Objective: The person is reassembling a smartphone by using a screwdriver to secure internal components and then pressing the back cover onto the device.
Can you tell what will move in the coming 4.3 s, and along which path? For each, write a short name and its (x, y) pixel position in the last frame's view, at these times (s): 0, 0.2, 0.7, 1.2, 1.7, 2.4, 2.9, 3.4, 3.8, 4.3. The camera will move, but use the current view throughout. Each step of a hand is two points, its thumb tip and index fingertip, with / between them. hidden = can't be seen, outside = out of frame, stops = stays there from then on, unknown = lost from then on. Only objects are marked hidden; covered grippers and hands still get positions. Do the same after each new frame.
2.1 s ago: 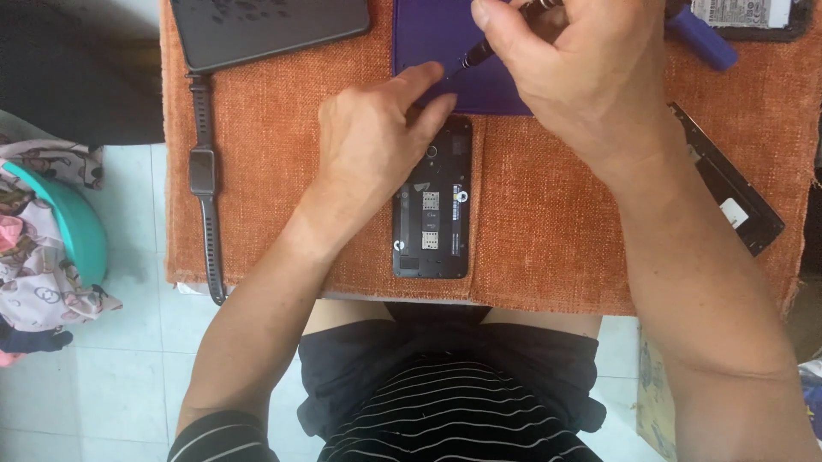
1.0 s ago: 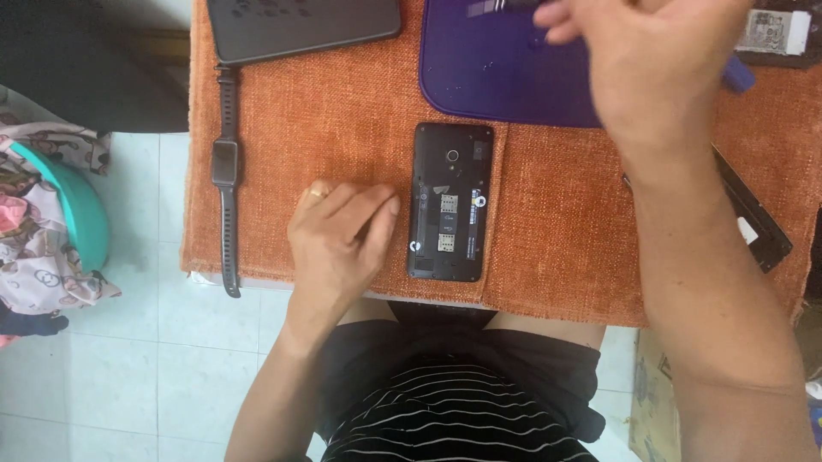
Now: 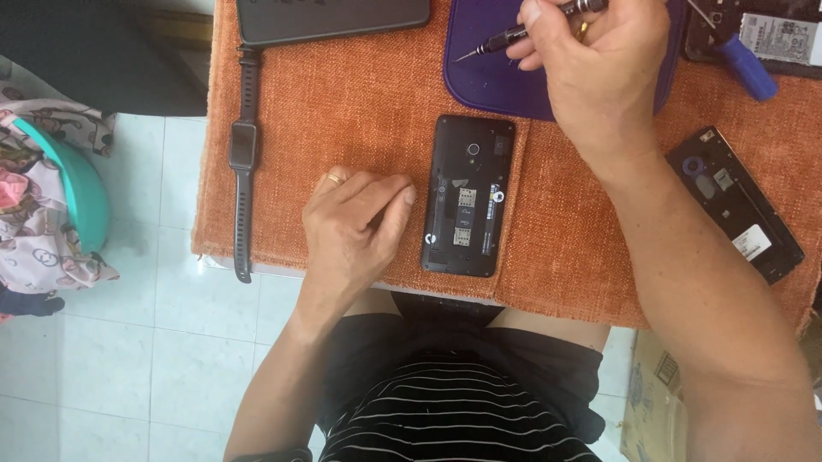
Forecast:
black precision screwdriver: (524, 31) (530, 32) (558, 73) (551, 80) (547, 81) (525, 103) (526, 102) hidden hidden hidden
right hand: outside outside/(542, 9) (567, 20)/(572, 37) (553, 36)/(565, 64) (550, 35)/(556, 62) (542, 83)/(484, 43) (539, 86)/(481, 46) (480, 95)/(490, 34) (503, 93)/(491, 45) (512, 105)/(468, 44)

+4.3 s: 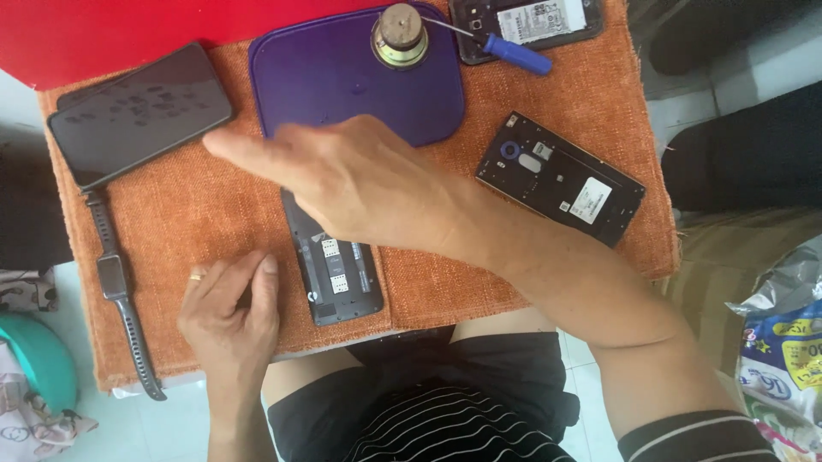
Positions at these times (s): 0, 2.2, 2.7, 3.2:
left hand: (273, 257)/(274, 258) (254, 250)/(254, 248) (250, 249)/(251, 249) (248, 259)/(256, 256)

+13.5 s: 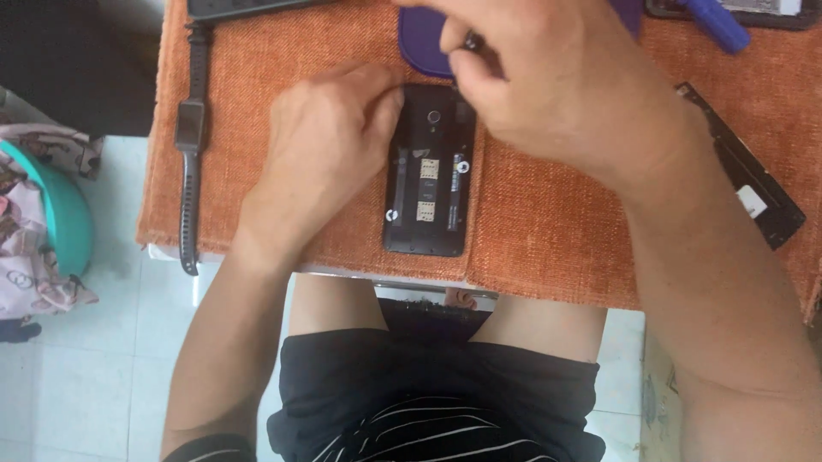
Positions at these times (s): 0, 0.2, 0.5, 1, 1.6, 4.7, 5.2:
left hand: (396, 93)/(397, 94) (413, 97)/(429, 88) (398, 89)/(425, 81) outside/(388, 17) (397, 105)/(375, 96) unknown
right hand: (480, 52)/(476, 57) (466, 27)/outside (448, 38)/outside (466, 38)/outside (468, 33)/(430, 3) unknown

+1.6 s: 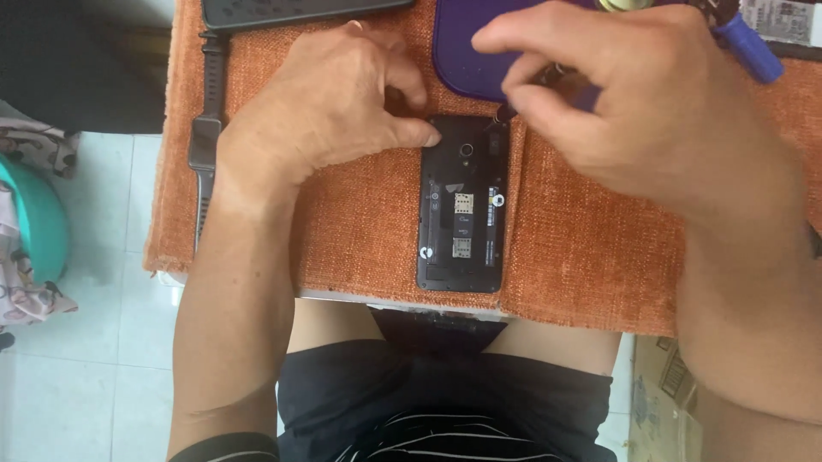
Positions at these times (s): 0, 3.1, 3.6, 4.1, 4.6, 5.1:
black precision screwdriver: (539, 81) hidden hidden (520, 71) (529, 68) (537, 59)

